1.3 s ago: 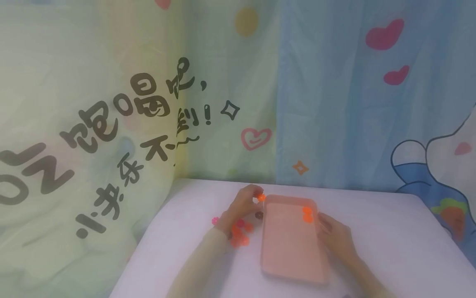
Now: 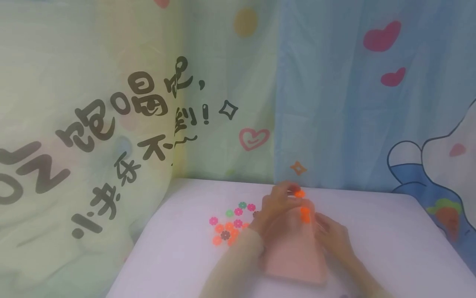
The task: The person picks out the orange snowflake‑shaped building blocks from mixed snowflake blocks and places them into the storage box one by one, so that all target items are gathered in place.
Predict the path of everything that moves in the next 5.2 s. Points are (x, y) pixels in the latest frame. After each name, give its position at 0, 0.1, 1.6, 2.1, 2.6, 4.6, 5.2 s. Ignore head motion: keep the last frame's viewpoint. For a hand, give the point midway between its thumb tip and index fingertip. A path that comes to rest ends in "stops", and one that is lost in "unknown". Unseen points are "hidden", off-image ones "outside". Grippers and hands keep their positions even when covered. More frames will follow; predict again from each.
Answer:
orange snowflake block: (300, 195) (301, 195) hidden hidden hidden (307, 227) (307, 227)

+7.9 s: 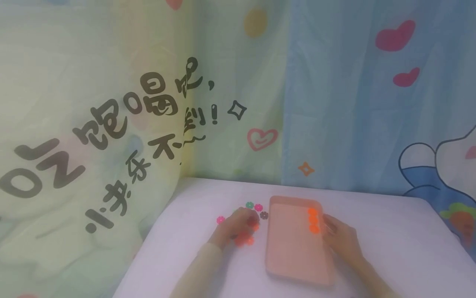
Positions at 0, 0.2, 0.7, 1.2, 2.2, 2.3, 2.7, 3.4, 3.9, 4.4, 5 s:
orange snowflake block: (255, 227) (256, 226) (258, 222) (259, 221) (259, 219) (259, 218) (259, 213) (275, 202) (298, 203) (306, 202) (318, 203)
left hand: (261, 222) (263, 220) (270, 215) (269, 218) (268, 212) (269, 212) (268, 210) (283, 201) (304, 200) (312, 198) (323, 200)

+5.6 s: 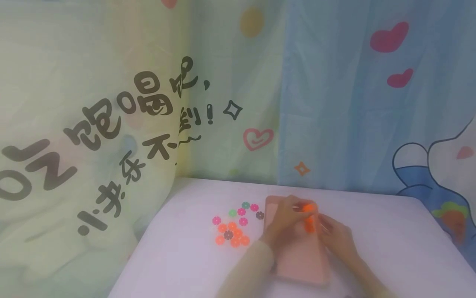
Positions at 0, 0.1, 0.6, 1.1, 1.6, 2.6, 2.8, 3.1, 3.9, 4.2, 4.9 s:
orange snowflake block: (309, 208) (308, 209) (306, 215) (305, 222) (306, 224) (308, 232) (308, 234) (309, 237) stops
left hand: (314, 204) (313, 205) (313, 211) (312, 220) (312, 222) (313, 230) stops

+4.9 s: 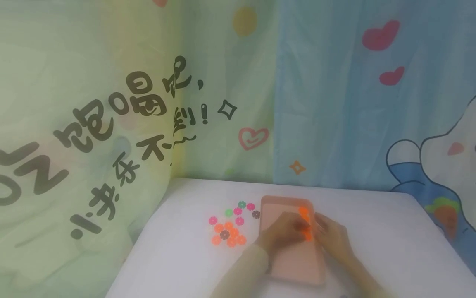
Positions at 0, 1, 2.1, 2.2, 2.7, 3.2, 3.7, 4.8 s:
left hand: (311, 227) (310, 216) (269, 193) (269, 193) (269, 195) (268, 197) (268, 197) (251, 200)

